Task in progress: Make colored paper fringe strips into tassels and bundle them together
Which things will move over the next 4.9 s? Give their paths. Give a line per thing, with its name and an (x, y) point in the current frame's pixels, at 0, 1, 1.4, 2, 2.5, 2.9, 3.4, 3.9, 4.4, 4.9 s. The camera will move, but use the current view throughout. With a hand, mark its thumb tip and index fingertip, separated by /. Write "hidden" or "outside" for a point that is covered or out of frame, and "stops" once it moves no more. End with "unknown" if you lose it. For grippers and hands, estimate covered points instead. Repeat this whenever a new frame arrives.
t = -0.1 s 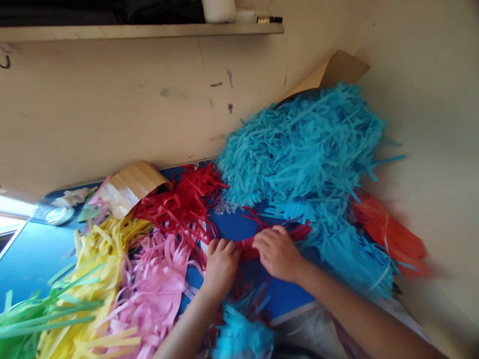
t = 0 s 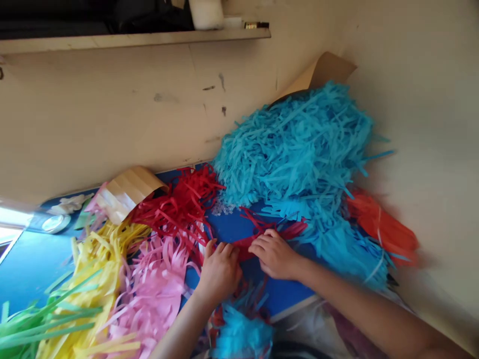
left hand: (237, 261)/(241, 252) (229, 242)/(226, 250) (227, 247)/(234, 245) (229, 248)/(233, 249) (227, 251)/(226, 254) (227, 247)/(224, 252) (227, 249)/(238, 247) (237, 245)/(238, 246) (227, 250)/(228, 252) (230, 246)/(229, 248)
right hand: (259, 258)/(249, 253) (250, 236)/(258, 240) (255, 234)/(257, 232) (247, 241)/(246, 240) (256, 238)/(260, 239) (257, 236)/(262, 238) (256, 237)/(257, 239) (243, 242)/(246, 241) (258, 239)/(260, 241) (259, 235)/(263, 238)

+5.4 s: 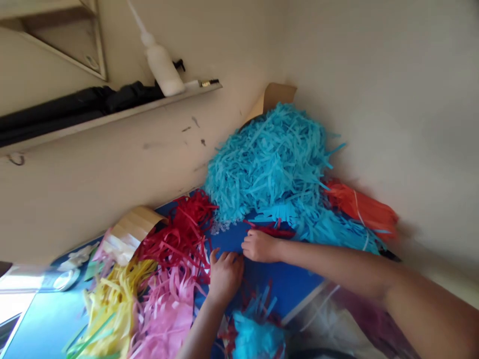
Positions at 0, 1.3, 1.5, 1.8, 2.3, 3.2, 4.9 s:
red paper fringe tassel: (243, 255) (157, 323) (187, 323) (223, 322) (243, 300) (244, 301) (277, 300)
white string: (359, 213) (359, 213) (359, 213) (359, 213) (359, 213) (359, 213) (267, 242)
left hand: (239, 260)/(244, 262) (145, 329)/(151, 318) unknown
right hand: (245, 254)/(249, 257) (222, 245)/(221, 243) (225, 232)/(225, 231) (233, 255)/(231, 256) (243, 274)/(242, 274) (242, 283)/(246, 290) (270, 259)/(271, 262)

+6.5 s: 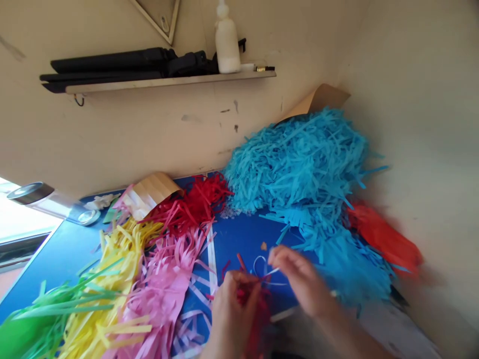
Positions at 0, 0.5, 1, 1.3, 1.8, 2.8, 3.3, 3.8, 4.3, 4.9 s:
red paper fringe tassel: (256, 309) (241, 321) (226, 333) stops
pink paper fringe tassel: (165, 289) (165, 289) (165, 289) (167, 278) (154, 285) (155, 288) (152, 299) (150, 308) (144, 308) (118, 240)
white string: (262, 267) (297, 250) (328, 234) (344, 226) stops

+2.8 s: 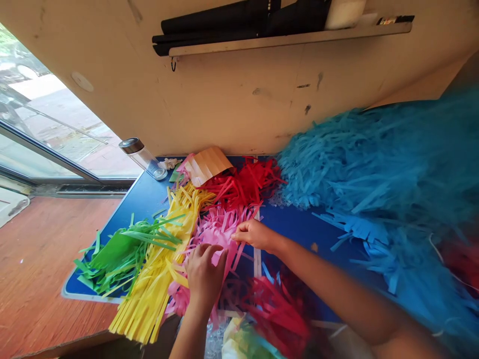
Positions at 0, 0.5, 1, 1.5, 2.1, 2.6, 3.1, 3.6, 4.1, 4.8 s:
pink paper fringe tassel: (219, 247) (216, 255) (212, 262) (207, 260) (213, 197) (307, 229) (299, 237) (298, 233) (291, 232) (291, 233)
left hand: (224, 249)/(222, 250) (213, 240)/(213, 243) (208, 236)/(207, 238) (184, 231)/(184, 231) (236, 193)/(244, 188) (286, 245)/(299, 240) (286, 254)/(299, 251) (277, 234)/(275, 238) (274, 230)/(268, 236) (275, 229)/(271, 228)
right hand: (225, 236)/(237, 245) (227, 265)/(222, 257) (227, 263)/(216, 253) (222, 271)/(220, 252) (234, 248)/(225, 245) (381, 226)/(365, 205) (332, 241)/(333, 225) (300, 230)/(298, 234) (296, 229)/(297, 231) (294, 225)/(297, 227)

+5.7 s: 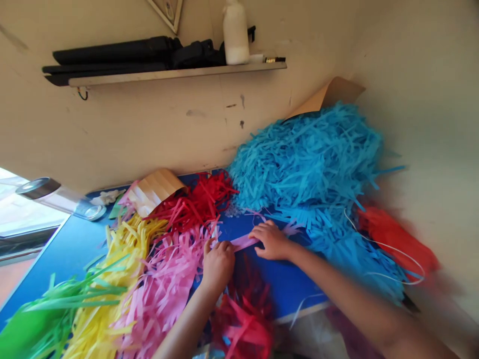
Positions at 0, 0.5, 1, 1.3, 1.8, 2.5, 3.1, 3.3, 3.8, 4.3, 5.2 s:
pink paper fringe tassel: (242, 242) (241, 242) (240, 242) (240, 240) (242, 240) (241, 241) (239, 240) (242, 241) (243, 242) (243, 240) (244, 283)
left hand: (231, 250)/(237, 250) (227, 244)/(225, 252) (228, 245)/(234, 245) (236, 246)/(236, 245) (229, 247)/(230, 250) (229, 245)/(234, 245) (235, 244)/(238, 246) (230, 248)/(236, 248) (231, 243)/(228, 248) (237, 246)/(245, 243) (229, 258)/(233, 254)
right hand: (255, 244)/(251, 239) (253, 234)/(257, 237) (249, 239)/(249, 236) (245, 238)/(247, 239) (254, 237)/(255, 237) (253, 235)/(252, 235) (243, 239)/(244, 240) (249, 238)/(250, 241) (256, 234)/(259, 235) (247, 239)/(248, 241) (230, 257)/(236, 260)

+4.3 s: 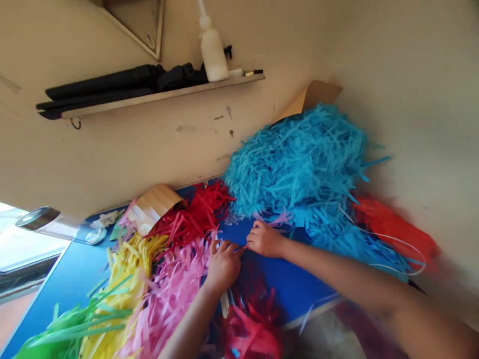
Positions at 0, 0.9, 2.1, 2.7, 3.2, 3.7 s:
pink paper fringe tassel: (244, 247) (245, 292) (228, 304) (247, 297) stops
left hand: (239, 254)/(247, 250) (229, 267)/(232, 264) (226, 268)/(225, 263) (246, 267)/(247, 268) (248, 275)/(249, 271) (248, 277)/(251, 280)
right hand: (248, 246)/(250, 248) (228, 267)/(236, 269) (263, 220)/(259, 222) (249, 264)/(250, 259) (254, 267)/(252, 267) (255, 274)/(251, 268)

